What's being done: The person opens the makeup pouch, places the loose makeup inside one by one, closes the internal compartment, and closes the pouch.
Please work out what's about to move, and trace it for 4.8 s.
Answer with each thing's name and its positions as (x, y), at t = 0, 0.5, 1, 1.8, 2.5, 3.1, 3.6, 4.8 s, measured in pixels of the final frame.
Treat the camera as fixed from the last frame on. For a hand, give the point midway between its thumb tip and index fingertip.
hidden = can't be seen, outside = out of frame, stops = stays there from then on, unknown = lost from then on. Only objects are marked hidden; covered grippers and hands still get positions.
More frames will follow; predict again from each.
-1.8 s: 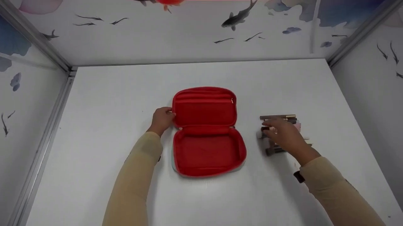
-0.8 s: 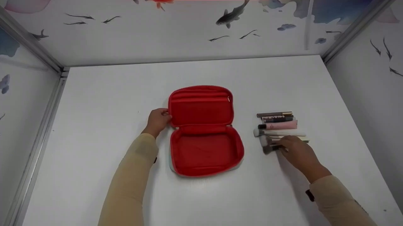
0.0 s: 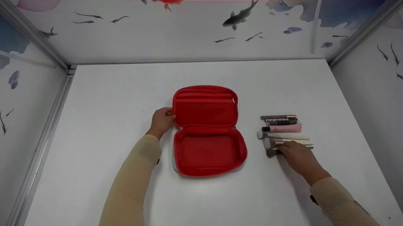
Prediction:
dark-handled makeup brush: (283, 151) (285, 154) (283, 148) (262, 122) (227, 100) (210, 91) (207, 90) (205, 95)
right hand: (282, 152) (282, 155) (281, 150) (260, 124) (225, 103) (208, 94) (204, 94) (205, 98)

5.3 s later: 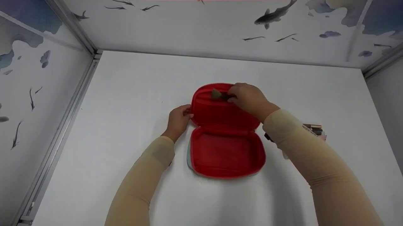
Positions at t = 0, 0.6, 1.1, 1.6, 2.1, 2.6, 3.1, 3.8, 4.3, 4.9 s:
dark-handled makeup brush: (229, 97) (230, 101) (229, 104) (228, 104) (227, 112) stops
right hand: (231, 101) (234, 103) (234, 105) (235, 106) (234, 110) (234, 111) (234, 106) (256, 112) (274, 127) (289, 140)

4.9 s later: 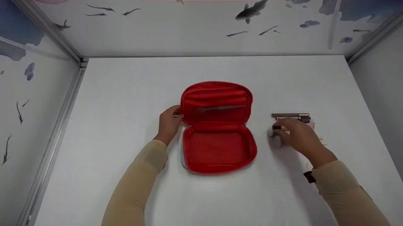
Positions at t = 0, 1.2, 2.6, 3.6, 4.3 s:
large fluffy white makeup brush: (285, 143) (294, 142) (294, 143) (292, 141) (286, 135)
right hand: (278, 131) (296, 144) (293, 147) (292, 145) (285, 137)

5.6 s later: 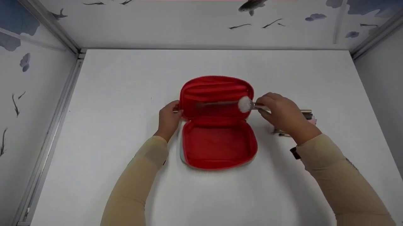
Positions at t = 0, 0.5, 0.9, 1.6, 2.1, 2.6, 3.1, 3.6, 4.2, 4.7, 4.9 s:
large fluffy white makeup brush: (263, 107) (250, 98) (238, 93) (223, 89) (216, 90) (217, 91) (219, 91) (219, 95) (218, 98) (216, 99) (215, 100)
right hand: (259, 110) (246, 100) (234, 95) (219, 91) (211, 93) (214, 94) (219, 96) (219, 99) (220, 102) (216, 103) (215, 107)

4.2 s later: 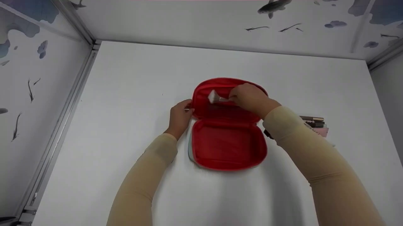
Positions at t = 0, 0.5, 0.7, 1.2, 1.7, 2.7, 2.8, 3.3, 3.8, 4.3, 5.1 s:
large fluffy white makeup brush: (230, 99) (228, 100) (227, 101) (224, 109) (225, 110) (229, 109) stops
right hand: (233, 104) (228, 104) (227, 107) (228, 110) (227, 107) (245, 108) (249, 110) (266, 118) (279, 129) (290, 137) (304, 145)

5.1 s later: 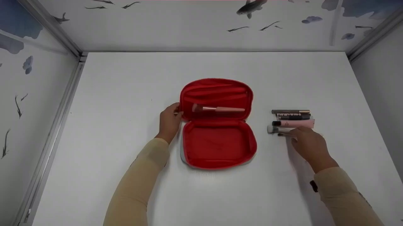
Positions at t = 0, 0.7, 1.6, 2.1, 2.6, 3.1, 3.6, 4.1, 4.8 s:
thin eyeshadow brush: (293, 136) (295, 137) (294, 138) (291, 136) (286, 127) (270, 119) (248, 112) (232, 102) (219, 95)
right hand: (293, 138) (297, 139) (295, 141) (294, 139) (289, 128) (272, 118) (252, 109) (237, 100) (219, 95)

